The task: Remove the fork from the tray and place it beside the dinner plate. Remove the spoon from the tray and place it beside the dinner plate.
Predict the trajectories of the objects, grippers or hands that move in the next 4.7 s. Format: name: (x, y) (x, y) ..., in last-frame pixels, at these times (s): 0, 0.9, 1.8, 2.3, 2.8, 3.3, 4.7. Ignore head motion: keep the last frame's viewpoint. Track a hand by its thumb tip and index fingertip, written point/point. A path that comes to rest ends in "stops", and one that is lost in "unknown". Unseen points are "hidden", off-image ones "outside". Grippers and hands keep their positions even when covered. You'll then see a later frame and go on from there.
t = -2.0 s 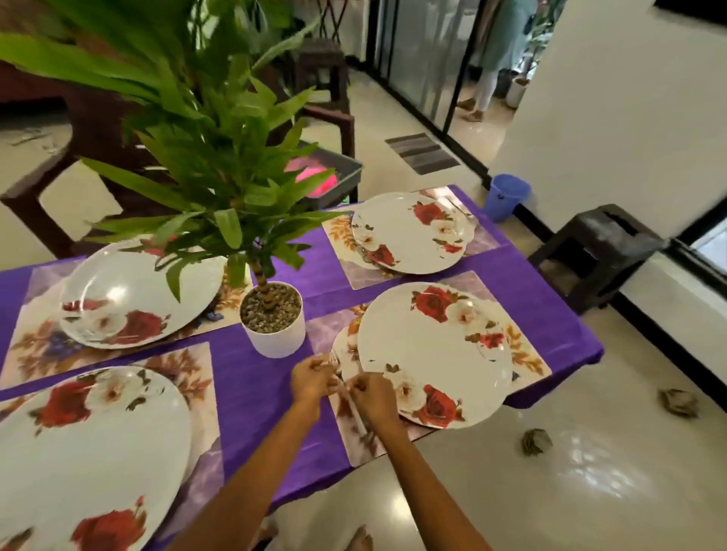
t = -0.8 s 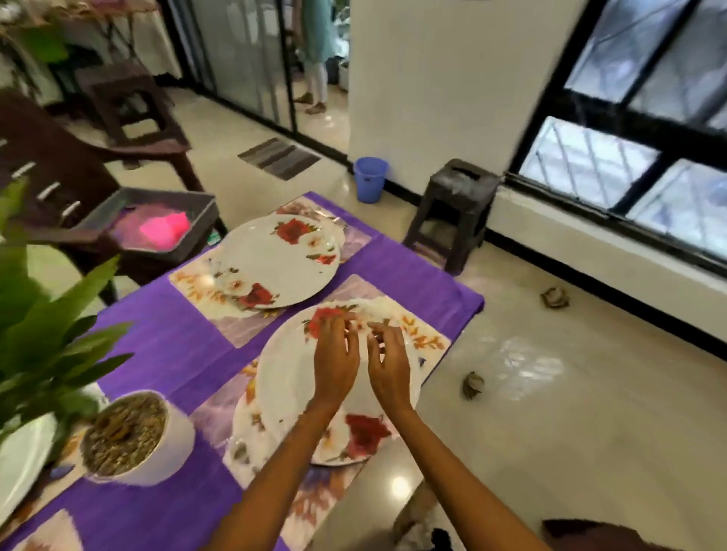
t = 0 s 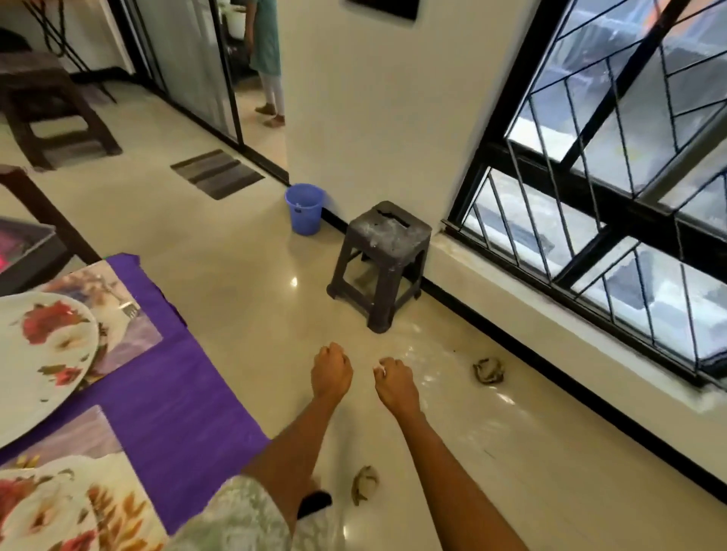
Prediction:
metal spoon: hidden hidden (21, 259) (21, 259) (17, 266) (21, 268) outside
left hand: (340, 354)/(338, 353) (278, 202)/(284, 204) (67, 192)/(70, 188) (9, 234)/(9, 226) (12, 261)/(11, 260) (21, 262)/(29, 267) outside
right hand: (378, 365)/(380, 360) (285, 196)/(284, 202) (70, 187)/(63, 191) (14, 218)/(5, 228) (20, 256)/(13, 264) (18, 256)/(19, 264) outside

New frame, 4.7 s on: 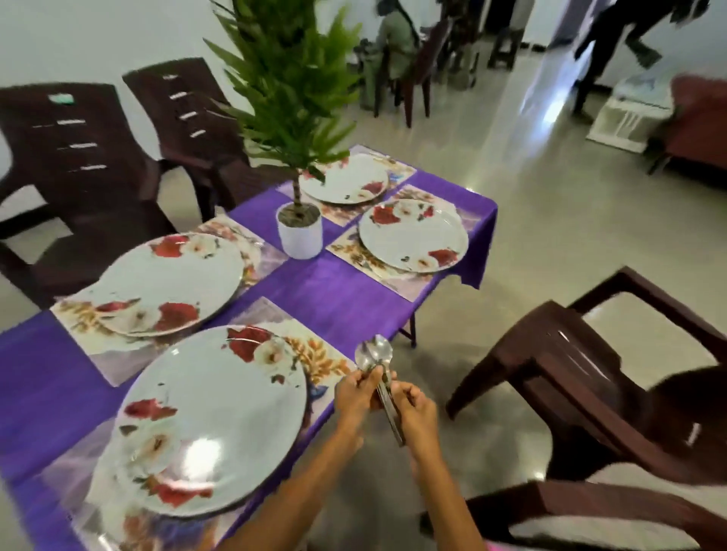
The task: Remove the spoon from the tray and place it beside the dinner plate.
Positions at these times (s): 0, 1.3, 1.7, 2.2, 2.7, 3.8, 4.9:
metal spoon: hidden (300, 335) (313, 327) (313, 327) hidden hidden hidden
metal spoon: (381, 384) (253, 319) (300, 292) (400, 221) (422, 198) (460, 155) (445, 130)
left hand: (382, 370)/(388, 373) (247, 308)/(255, 308) (303, 283)/(305, 285) (401, 211)/(400, 217) (423, 189)/(420, 194) (460, 148)/(461, 152) (443, 127)/(447, 127)
right hand: (391, 388)/(382, 391) (306, 341)/(302, 344) (314, 290)/(321, 296) (403, 221)/(402, 224) (448, 197)/(446, 197) (461, 157)/(459, 159) (463, 127)/(460, 127)

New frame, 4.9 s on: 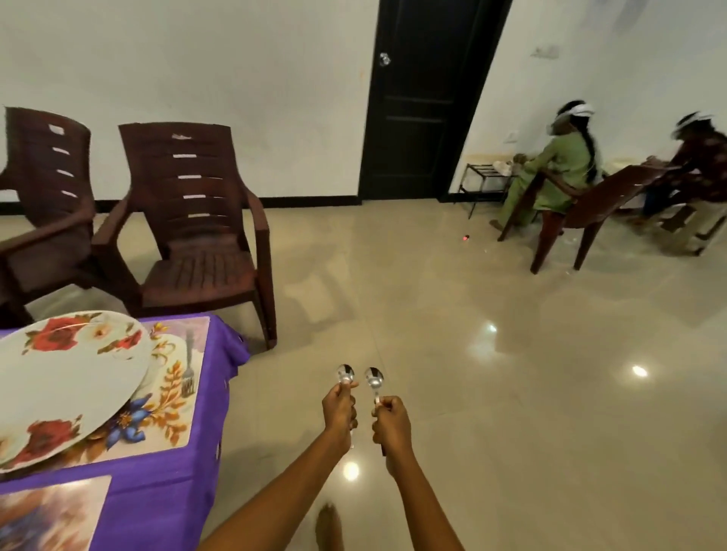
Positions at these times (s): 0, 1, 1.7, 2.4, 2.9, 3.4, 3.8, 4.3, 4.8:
metal spoon: (377, 398) (200, 236) (21, 261) outside outside outside outside hidden hidden
metal spoon: (345, 392) (190, 244) outside outside outside outside outside outside outside
left hand: (347, 383)/(359, 387) (193, 249)/(196, 248) outside/(2, 269) outside outside outside outside outside outside
right hand: (381, 411)/(373, 409) (208, 245)/(203, 246) (27, 270)/(29, 269) outside outside outside outside outside outside

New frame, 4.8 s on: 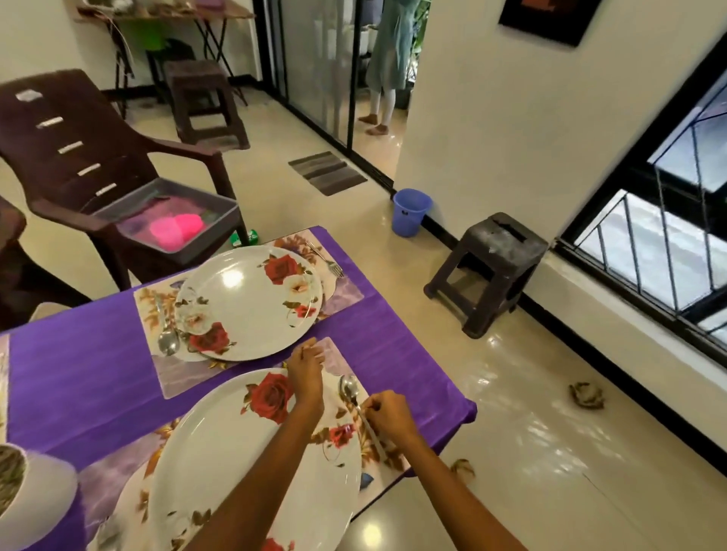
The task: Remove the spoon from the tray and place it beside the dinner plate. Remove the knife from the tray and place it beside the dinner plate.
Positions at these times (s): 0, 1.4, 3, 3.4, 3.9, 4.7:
metal spoon: (359, 409) (354, 389) stops
left hand: (310, 346)/(319, 341) (495, 270)/(471, 262) (249, 168)/(241, 178) (214, 185)/(215, 190) (204, 214)/(209, 218) (207, 221)/(214, 229)
right hand: (370, 409)/(361, 413) (520, 263)/(507, 252) (257, 159)/(248, 164) (216, 171)/(217, 186) (210, 210)/(204, 214) (207, 219)/(207, 224)

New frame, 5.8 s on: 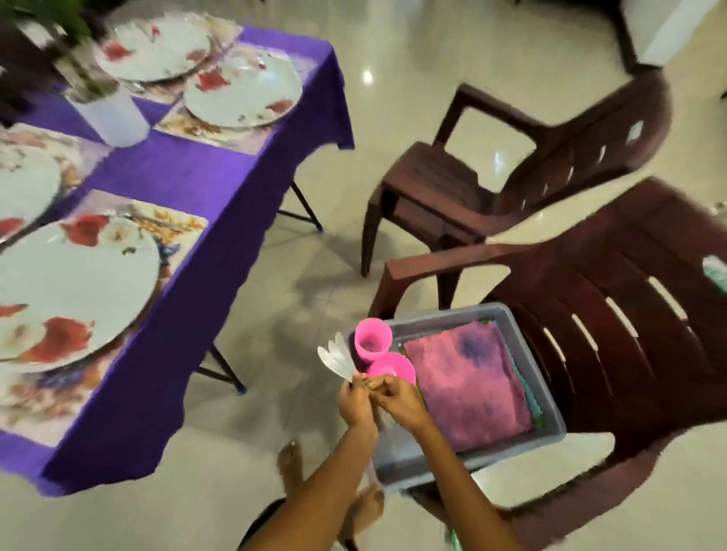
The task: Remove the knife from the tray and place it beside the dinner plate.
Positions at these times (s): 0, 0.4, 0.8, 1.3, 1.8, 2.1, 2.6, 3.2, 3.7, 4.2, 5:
table knife: hidden hidden (123, 202) (108, 170) (133, 183) (140, 192) (145, 199) hidden hidden hidden hidden
table knife: hidden hidden hidden hidden hidden hidden hidden hidden (270, 26) (277, 47) (258, 36)
table knife: (344, 367) (239, 286) (117, 230) (62, 192) (41, 186) (58, 165) (122, 139) (235, 61) (240, 38) (234, 29) outside
left hand: (361, 378)/(369, 378) (242, 282)/(251, 287) (110, 220)/(127, 216) (51, 178)/(64, 177) (35, 167)/(51, 166) (51, 151)/(64, 149) (119, 129)/(128, 124) (235, 46)/(242, 47) (237, 19)/(243, 23) (231, 9)/(237, 13) outside
right hand: (375, 399)/(368, 398) (253, 305)/(251, 315) (160, 219)/(153, 222) (133, 181)/(137, 185) (151, 189)/(148, 197) (142, 196)/(149, 200) (143, 123)/(146, 135) (243, 52)/(240, 57) (279, 29)/(278, 36) (273, 45)/(274, 47) outside

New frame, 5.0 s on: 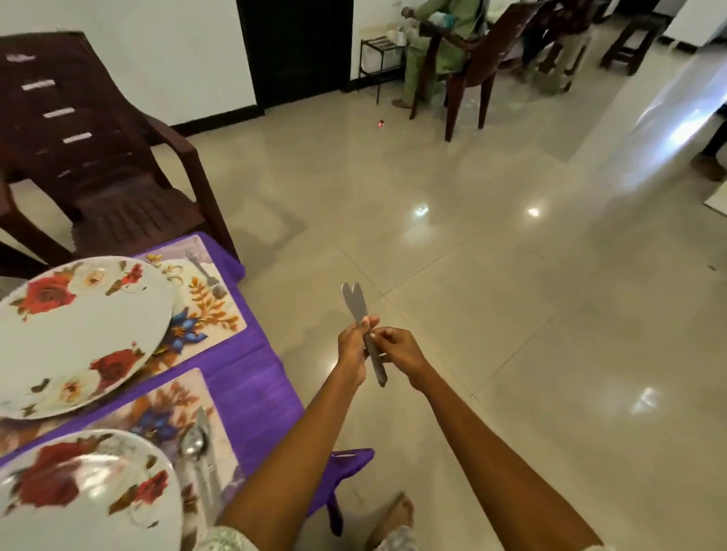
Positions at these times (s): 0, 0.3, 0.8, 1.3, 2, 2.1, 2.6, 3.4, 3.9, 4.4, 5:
table knife: hidden (425, 300) (379, 218) (265, 155) (144, 143) (119, 149) outside outside outside outside hidden
table knife: (365, 332) (404, 304) (359, 241) (249, 169) (138, 160) (114, 168) outside outside outside outside outside
left hand: (369, 321)/(381, 323) (406, 294)/(421, 296) (359, 239)/(369, 235) (262, 177)/(268, 172) (143, 163)/(145, 154) (123, 172)/(124, 161) outside outside outside outside outside
right hand: (373, 335)/(366, 343) (423, 303)/(420, 311) (385, 229)/(379, 233) (280, 172)/(279, 179) (150, 157)/(148, 160) (129, 165)/(127, 167) outside outside outside outside outside

